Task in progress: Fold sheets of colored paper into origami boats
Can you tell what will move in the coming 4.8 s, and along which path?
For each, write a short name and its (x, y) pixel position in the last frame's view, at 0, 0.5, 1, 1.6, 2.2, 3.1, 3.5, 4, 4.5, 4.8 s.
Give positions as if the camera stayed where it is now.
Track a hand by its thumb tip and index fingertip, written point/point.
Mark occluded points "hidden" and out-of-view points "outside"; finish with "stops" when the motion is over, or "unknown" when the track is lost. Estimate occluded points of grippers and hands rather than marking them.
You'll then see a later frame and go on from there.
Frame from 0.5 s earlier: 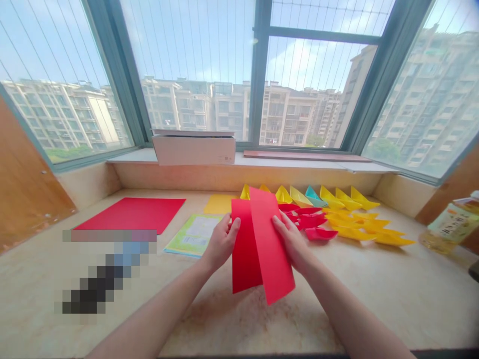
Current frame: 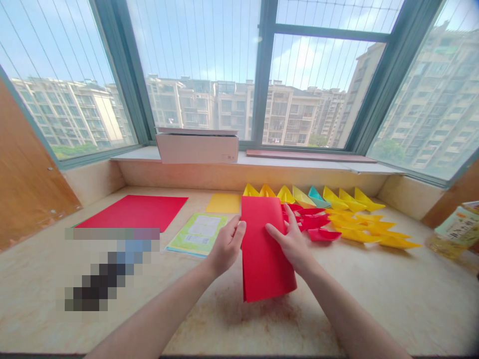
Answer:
red paper sheet: (265, 249) (262, 252) (260, 250) (265, 256) (281, 244) (262, 215) (254, 208) (254, 207) (254, 208) (259, 223)
left hand: (247, 222)/(254, 224) (245, 221)/(252, 220) (247, 219)/(247, 221) (250, 221)/(252, 225) (264, 242)/(269, 245) (253, 222)/(256, 220) (248, 218)/(248, 214) (252, 220)/(253, 223) (250, 222)/(250, 233) (253, 225)/(258, 226)
right hand: (270, 224)/(285, 205) (272, 221)/(267, 221) (273, 222)/(269, 217) (295, 210)/(285, 210) (319, 210)/(307, 214) (288, 209)/(276, 211) (279, 214)/(272, 227) (282, 212)/(270, 227) (276, 214)/(269, 228) (278, 215)/(268, 223)

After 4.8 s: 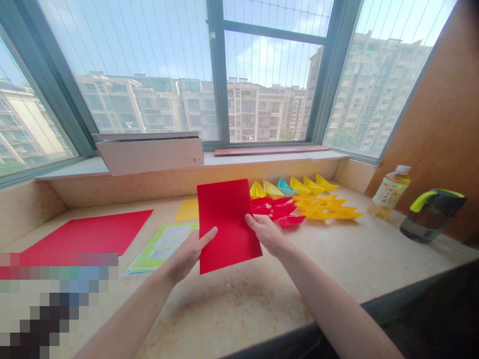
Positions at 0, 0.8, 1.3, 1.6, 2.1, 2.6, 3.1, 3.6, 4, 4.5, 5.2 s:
red paper sheet: (228, 225) (232, 261) (231, 250) (233, 251) (233, 253) (227, 247) (224, 240) (229, 227) (216, 217) (206, 214) (210, 212)
left hand: (220, 228)/(227, 228) (226, 237)/(229, 235) (225, 232)/(228, 231) (226, 232)/(229, 233) (227, 233)/(228, 239) (222, 228)/(222, 231) (218, 223)/(218, 225) (217, 224)/(214, 244) (203, 219)/(193, 243) (191, 218)/(197, 228) (194, 221)/(205, 210)
right hand: (244, 214)/(238, 223) (256, 206)/(249, 221) (253, 210)/(246, 215) (254, 210)/(246, 212) (259, 205)/(248, 218) (250, 210)/(244, 227) (247, 214)/(244, 231) (254, 208)/(249, 225) (243, 217)/(241, 235) (241, 221)/(244, 239) (231, 234)/(229, 222)

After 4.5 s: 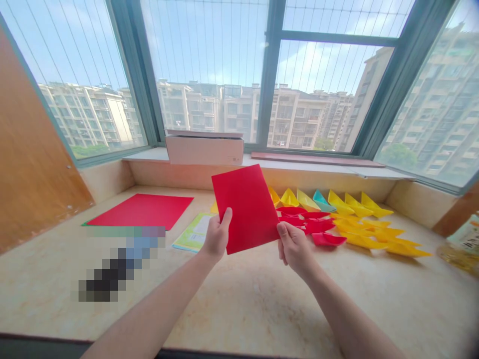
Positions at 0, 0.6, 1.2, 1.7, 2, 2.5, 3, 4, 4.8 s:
red paper sheet: (245, 208) (248, 208) (265, 214) (268, 214) (266, 218) (260, 219) (256, 226) (249, 263) (260, 275)
left hand: (231, 209)/(234, 220) (235, 213)/(243, 205) (266, 244)/(267, 218) (265, 245)/(267, 219) (250, 224)/(257, 215) (221, 202)/(224, 200) (221, 211)/(220, 209) (245, 252)/(251, 232) (251, 264)/(261, 250)
right hand: (278, 223)/(278, 242) (265, 233)/(262, 222) (265, 239)/(264, 217) (265, 237)/(264, 218) (285, 222)/(273, 216) (306, 211)/(300, 206) (299, 213)/(293, 210) (284, 229)/(276, 228) (294, 251)/(294, 233)

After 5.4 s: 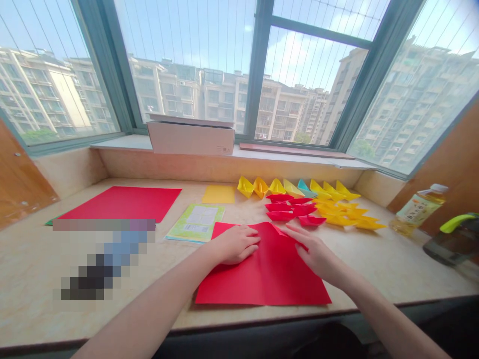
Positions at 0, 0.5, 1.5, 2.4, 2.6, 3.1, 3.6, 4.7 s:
red paper sheet: (262, 267) (259, 269) (255, 270) (237, 262) (239, 262) (240, 263) (251, 221) (254, 222)
left hand: (259, 249)/(264, 246) (256, 247)/(258, 234) (257, 247)/(259, 232) (227, 210)/(233, 203) (219, 204)/(225, 198) (232, 221)/(236, 210) (227, 203)/(224, 198) (242, 210)/(252, 205)
right hand: (299, 247)/(280, 229) (290, 254)/(269, 247) (288, 264)/(269, 251) (241, 287)/(233, 258) (236, 294)/(228, 268) (258, 246)/(254, 227) (261, 214)/(255, 202) (270, 224)/(259, 216)

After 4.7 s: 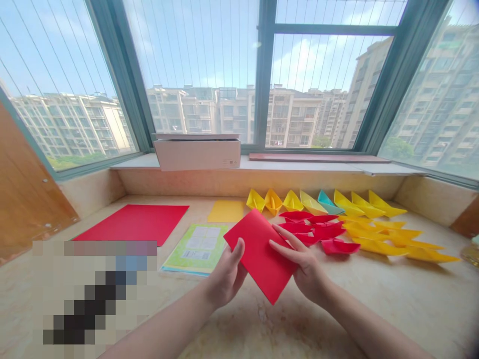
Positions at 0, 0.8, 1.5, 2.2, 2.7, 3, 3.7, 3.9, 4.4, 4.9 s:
red paper sheet: (261, 253) (270, 277) (281, 269) (259, 235) (257, 233) (256, 225) (265, 239) (270, 233) (287, 253) (289, 256)
left hand: (245, 239)/(259, 230) (267, 252)/(273, 243) (284, 281)/(284, 282) (272, 256)/(271, 260) (272, 255)/(274, 276) (269, 255)/(266, 270) (272, 267)/(270, 286) (268, 258)/(269, 284) (283, 283)/(277, 303) (241, 226)/(242, 224)
right hand: (282, 255)/(268, 245) (285, 247)/(272, 252) (309, 231)/(298, 249) (284, 243)/(284, 263) (285, 245)/(277, 264) (281, 251)/(284, 285) (279, 257)/(278, 280) (282, 251)/(280, 283) (306, 233)/(288, 237) (307, 236)/(299, 254)

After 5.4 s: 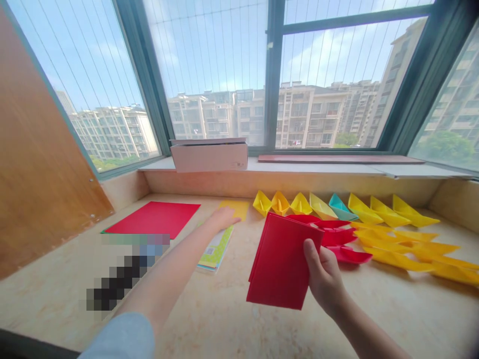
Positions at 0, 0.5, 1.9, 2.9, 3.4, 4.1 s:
red paper sheet: (283, 261) (284, 261) (279, 283) (285, 308) stops
stack of yellow paper sheets: (235, 209) (225, 212) hidden (217, 238) (217, 239) (295, 203)
single yellow paper sheet: hidden hidden hidden hidden (222, 234) (227, 224)
right hand: (304, 242)/(294, 260) (304, 242)/(295, 257) (280, 249)/(282, 249) (272, 239)/(272, 232) (276, 238)/(275, 231) (306, 224)/(307, 222)

